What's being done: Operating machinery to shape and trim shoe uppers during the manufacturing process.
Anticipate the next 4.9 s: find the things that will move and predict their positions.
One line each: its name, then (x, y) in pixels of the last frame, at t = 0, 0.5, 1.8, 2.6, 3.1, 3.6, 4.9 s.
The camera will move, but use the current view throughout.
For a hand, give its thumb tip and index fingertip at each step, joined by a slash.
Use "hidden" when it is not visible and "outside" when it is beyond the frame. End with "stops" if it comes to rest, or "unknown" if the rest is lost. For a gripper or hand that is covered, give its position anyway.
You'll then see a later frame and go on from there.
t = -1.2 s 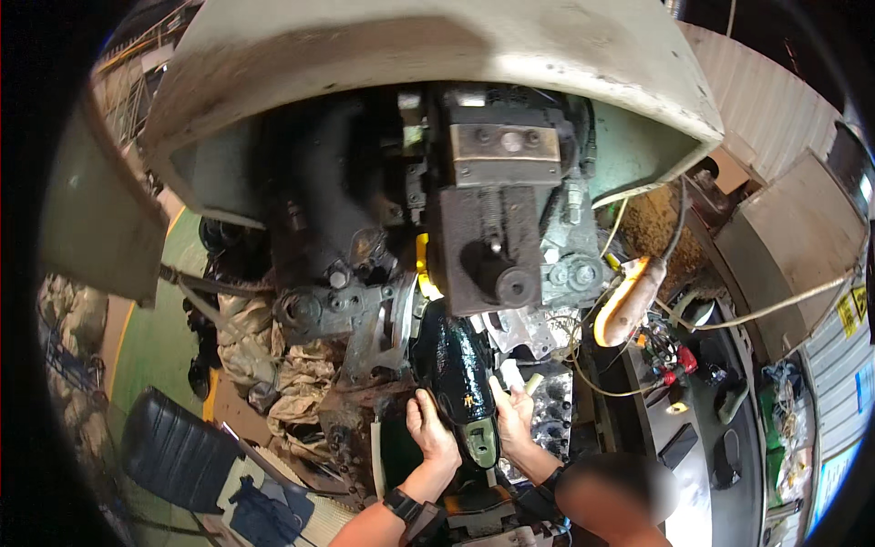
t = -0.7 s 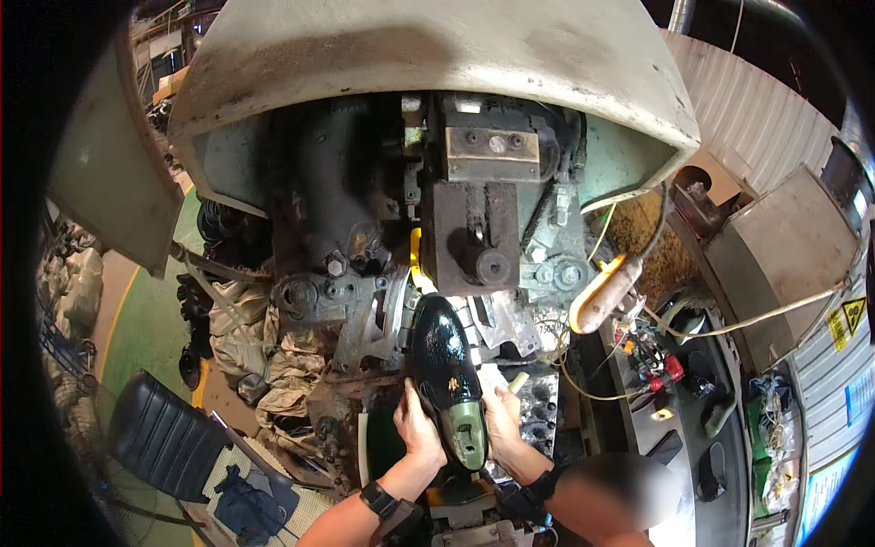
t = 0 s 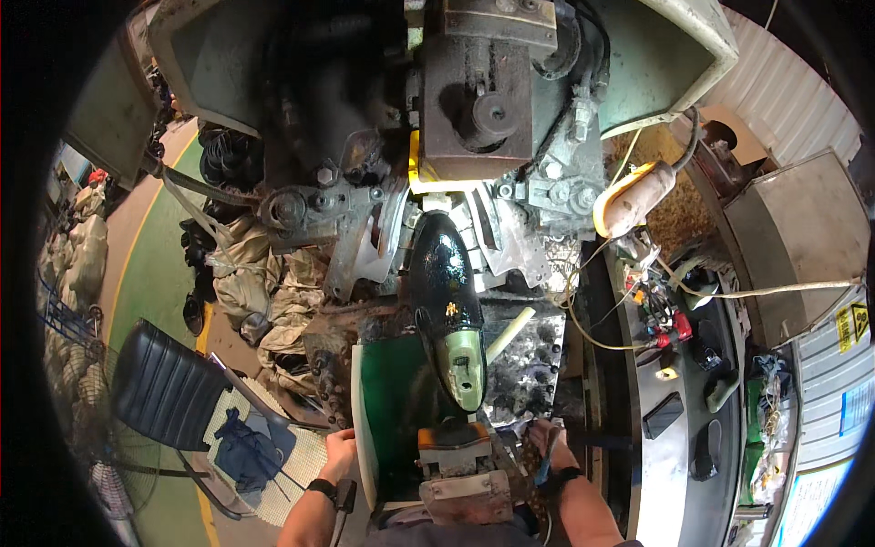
glossy black shoe on green last: (446, 304) (446, 304) (446, 304) (446, 304) (446, 304) hidden (540, 435)
glossy black shoe with white insole: hidden hidden outside outside outside (721, 526) hidden
left hand: (358, 434)/(355, 430) (422, 436)/(421, 409) outside/(380, 470) outside/(727, 503) (729, 535)/(731, 520) (698, 471)/(691, 484) (539, 393)/(534, 377)
right hand: (543, 421)/(541, 421) (539, 405)/(546, 399) (482, 545)/(484, 456) outside/(642, 541) outside/(648, 544) outside/(655, 542) (668, 464)/(664, 447)

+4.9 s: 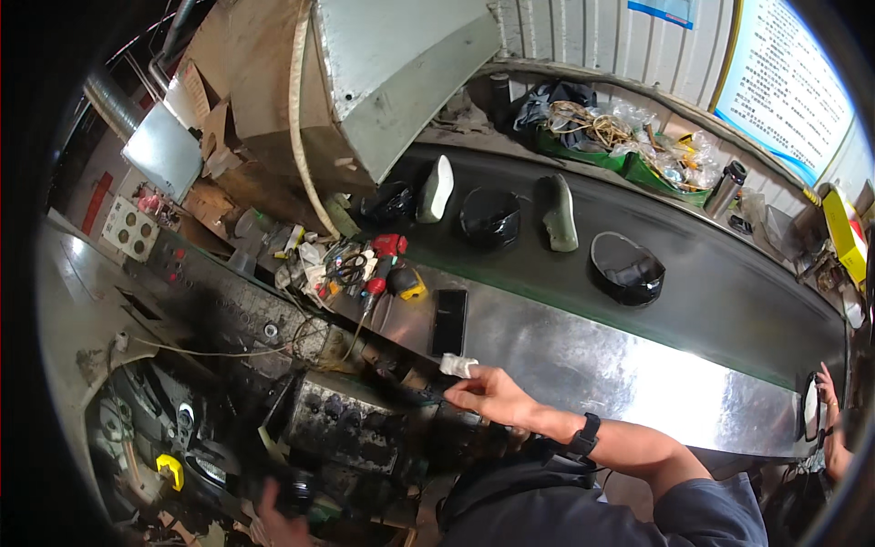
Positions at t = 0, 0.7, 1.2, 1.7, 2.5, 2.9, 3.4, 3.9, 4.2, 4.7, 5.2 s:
glossy black shoe on green last: (301, 498) (512, 413) (563, 386) (615, 394) (672, 411) (780, 339) stops
loose black shoe upper: (626, 268) (626, 268) (626, 268) (626, 268) (626, 268) (626, 268) (663, 324) (663, 398) (664, 384) (619, 391) (591, 382)
pale green shoe last: (559, 213) (559, 213) (559, 213) (559, 213) (559, 213) (559, 213) (559, 213) (610, 244) (602, 320) (609, 387) (593, 421)
left hand: (267, 483)/(274, 469) (427, 415)/(463, 409) (506, 385)/(501, 343) (577, 430)/(592, 388) (535, 387)/(534, 376) (482, 386)/(479, 383) (573, 288)/(565, 277) (595, 274)/(591, 242) (574, 361)/(595, 354) (599, 347)/(612, 367) (589, 329)/(580, 332)
right hand: (450, 396)/(447, 374) (553, 412)/(568, 350) (594, 416)/(625, 374) (588, 446)/(628, 373) (711, 409)/(699, 404) (709, 329)/(709, 333) (682, 343)/(689, 338) (669, 447)/(666, 435) (682, 426)/(663, 411) (631, 451)/(640, 432) (573, 459)/(574, 436)

